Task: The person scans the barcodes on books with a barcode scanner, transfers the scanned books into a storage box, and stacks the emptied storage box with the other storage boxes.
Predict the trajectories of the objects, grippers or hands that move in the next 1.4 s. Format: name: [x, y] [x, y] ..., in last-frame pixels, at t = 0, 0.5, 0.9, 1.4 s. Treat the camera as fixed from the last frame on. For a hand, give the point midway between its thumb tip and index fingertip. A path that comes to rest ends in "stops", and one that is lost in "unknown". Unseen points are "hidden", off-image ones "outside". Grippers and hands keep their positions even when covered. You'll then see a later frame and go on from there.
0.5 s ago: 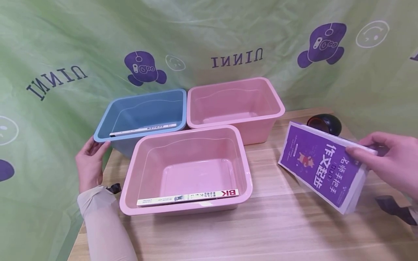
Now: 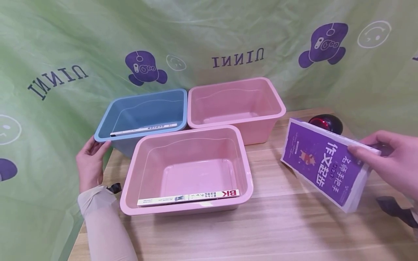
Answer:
purple book: [325, 164] [311, 160] [292, 128] [233, 96]
right hand: [359, 148] [347, 142] [332, 103] [258, 70]

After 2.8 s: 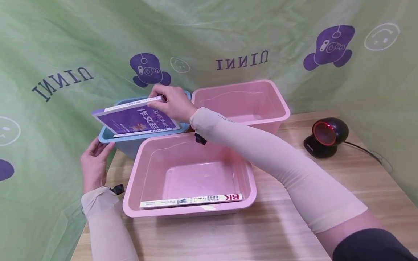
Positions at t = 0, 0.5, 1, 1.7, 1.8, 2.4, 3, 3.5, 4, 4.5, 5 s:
purple book: [136, 118] [143, 126] [144, 130] stops
right hand: [148, 102] [159, 120] [167, 128] [167, 129] [167, 129] [170, 118] [200, 136] [224, 190] [227, 196] stops

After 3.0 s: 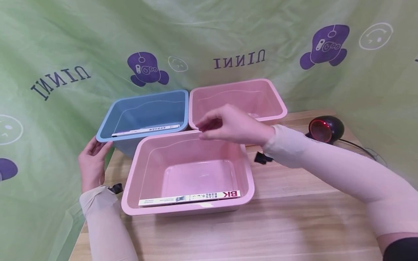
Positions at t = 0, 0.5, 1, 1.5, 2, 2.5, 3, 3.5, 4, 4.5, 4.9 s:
dark BK book with white spine: [189, 199] [189, 199] [189, 197] [189, 197] [188, 196] [185, 193] [180, 182] [185, 155] [231, 142] [277, 135] [308, 139]
left hand: [104, 138] [103, 138] [104, 137] [103, 137] [103, 137] [104, 137] [104, 137] [104, 137] [104, 137] [98, 141] [90, 143]
right hand: [198, 135] [222, 187] [225, 193] [225, 192] [223, 193] [217, 189] [219, 168] [238, 139] [282, 127] [330, 121] [362, 120]

